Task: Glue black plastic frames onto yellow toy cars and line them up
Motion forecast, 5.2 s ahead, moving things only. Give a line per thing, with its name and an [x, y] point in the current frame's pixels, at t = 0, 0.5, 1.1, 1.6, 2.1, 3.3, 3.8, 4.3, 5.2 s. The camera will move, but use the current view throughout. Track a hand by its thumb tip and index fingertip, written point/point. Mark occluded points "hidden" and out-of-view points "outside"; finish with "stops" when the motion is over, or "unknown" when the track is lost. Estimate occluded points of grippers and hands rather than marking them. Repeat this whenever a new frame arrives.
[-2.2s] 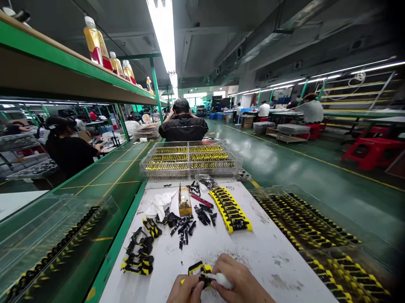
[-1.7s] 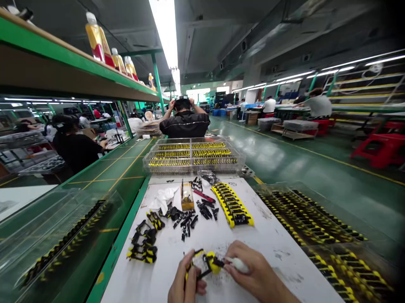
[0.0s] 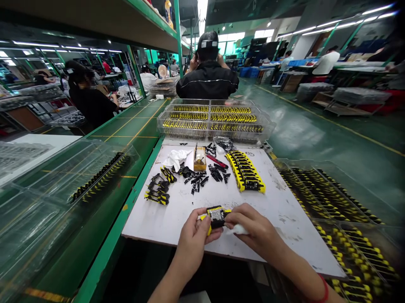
yellow and black toy car: [215, 218] [216, 218] [215, 217] [214, 218] [215, 220] hidden [225, 221] [219, 227] [209, 216]
small white glue bottle: [239, 230] [232, 223] [243, 211] [240, 215] [239, 216] hidden [240, 217] [225, 209] [218, 195]
left hand: [210, 214]/[212, 211] [210, 212]/[214, 215] [213, 219]/[210, 213] stops
right hand: [236, 224]/[229, 226] [231, 223]/[227, 223] [230, 214]/[227, 207] [224, 217]/[223, 213] [225, 220]/[223, 216] unknown

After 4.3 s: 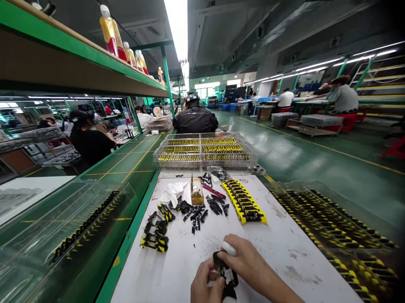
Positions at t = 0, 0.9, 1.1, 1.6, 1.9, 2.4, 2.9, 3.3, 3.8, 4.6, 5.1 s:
yellow and black toy car: [225, 274] [213, 260] [214, 257] stops
small white glue bottle: [228, 248] [219, 232] [233, 235] [245, 256] [237, 256] [233, 255] [233, 255] [234, 254] [233, 254] [249, 269] [248, 272]
left hand: [222, 275]/[216, 258] [217, 278]/[208, 252] [218, 274]/[207, 249] stops
right hand: [223, 250]/[230, 255] [210, 233]/[217, 239] [223, 234]/[223, 234] [233, 252]/[237, 246] [227, 251]/[228, 248] [222, 249]/[224, 247] [222, 249]/[223, 247] [223, 250]/[225, 247] [222, 249]/[223, 247] [237, 264]/[237, 261] [236, 265]/[236, 263]

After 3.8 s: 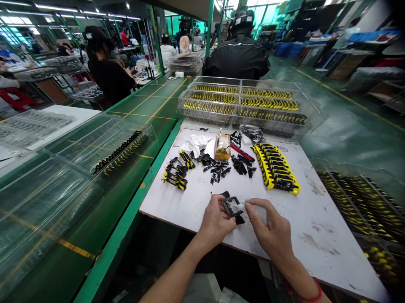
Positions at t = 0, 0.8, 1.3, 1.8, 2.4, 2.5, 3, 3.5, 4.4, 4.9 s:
yellow and black toy car: [232, 207] [231, 207] [232, 207] [232, 207] [231, 207] [232, 207] [230, 205] [225, 193] stops
small white glue bottle: [259, 213] [276, 229] [274, 231] [276, 232] [275, 232] [281, 232] [276, 180] [239, 147] [258, 183] [277, 191]
thin metal pick tool: hidden hidden hidden hidden hidden hidden hidden [233, 138] [237, 180] [249, 189]
left hand: [235, 220]/[226, 200] [234, 220]/[225, 199] [233, 221]/[226, 198] [233, 220]/[226, 199] [233, 220]/[225, 198] [234, 220]/[225, 199] [233, 218]/[224, 198] [228, 205]/[219, 188] stops
right hand: [248, 206]/[248, 204] [262, 222]/[261, 219] [262, 222]/[260, 220] [262, 223]/[261, 221] [264, 223]/[262, 221] [266, 222]/[265, 220] [268, 181]/[271, 182] [230, 146]/[229, 146] [241, 176]/[242, 176] [256, 184]/[257, 184]

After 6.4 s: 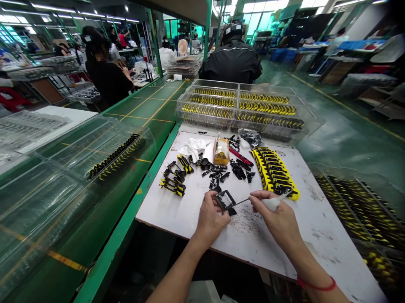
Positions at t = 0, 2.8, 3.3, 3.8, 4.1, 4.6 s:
yellow and black toy car: [225, 200] hidden hidden [251, 223] [265, 220] [289, 198]
small white glue bottle: [271, 204] hidden hidden [276, 234] [291, 230] [314, 206]

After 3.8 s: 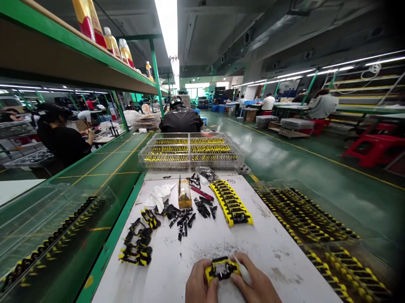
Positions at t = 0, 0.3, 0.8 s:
yellow and black toy car: [222, 269] [231, 258] [245, 224]
small white glue bottle: [244, 273] [253, 260] [262, 225]
left hand: [212, 280]/[210, 265] [217, 268]/[205, 247] [213, 263]/[205, 248]
right hand: [235, 271]/[231, 259] [244, 258]/[241, 246] [253, 226]/[253, 217]

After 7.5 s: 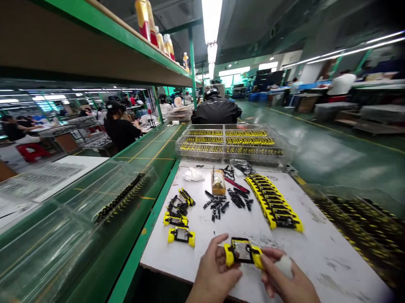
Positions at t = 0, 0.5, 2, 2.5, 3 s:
small white glue bottle: [284, 267] [278, 244] [255, 205] [253, 222] [287, 256]
yellow and black toy car: [244, 252] [233, 250] [234, 253] [232, 252] [229, 249]
small black plastic frame piece: hidden hidden [245, 215] [247, 223] [257, 246]
left hand: [247, 275]/[230, 237] [231, 251]/[223, 237] [231, 254]/[223, 239] [231, 255]/[220, 238] [230, 254]/[233, 250]
right hand: [260, 253]/[260, 252] [261, 237]/[259, 238] [245, 207]/[243, 205] [247, 227]/[245, 220] [266, 248]/[261, 246]

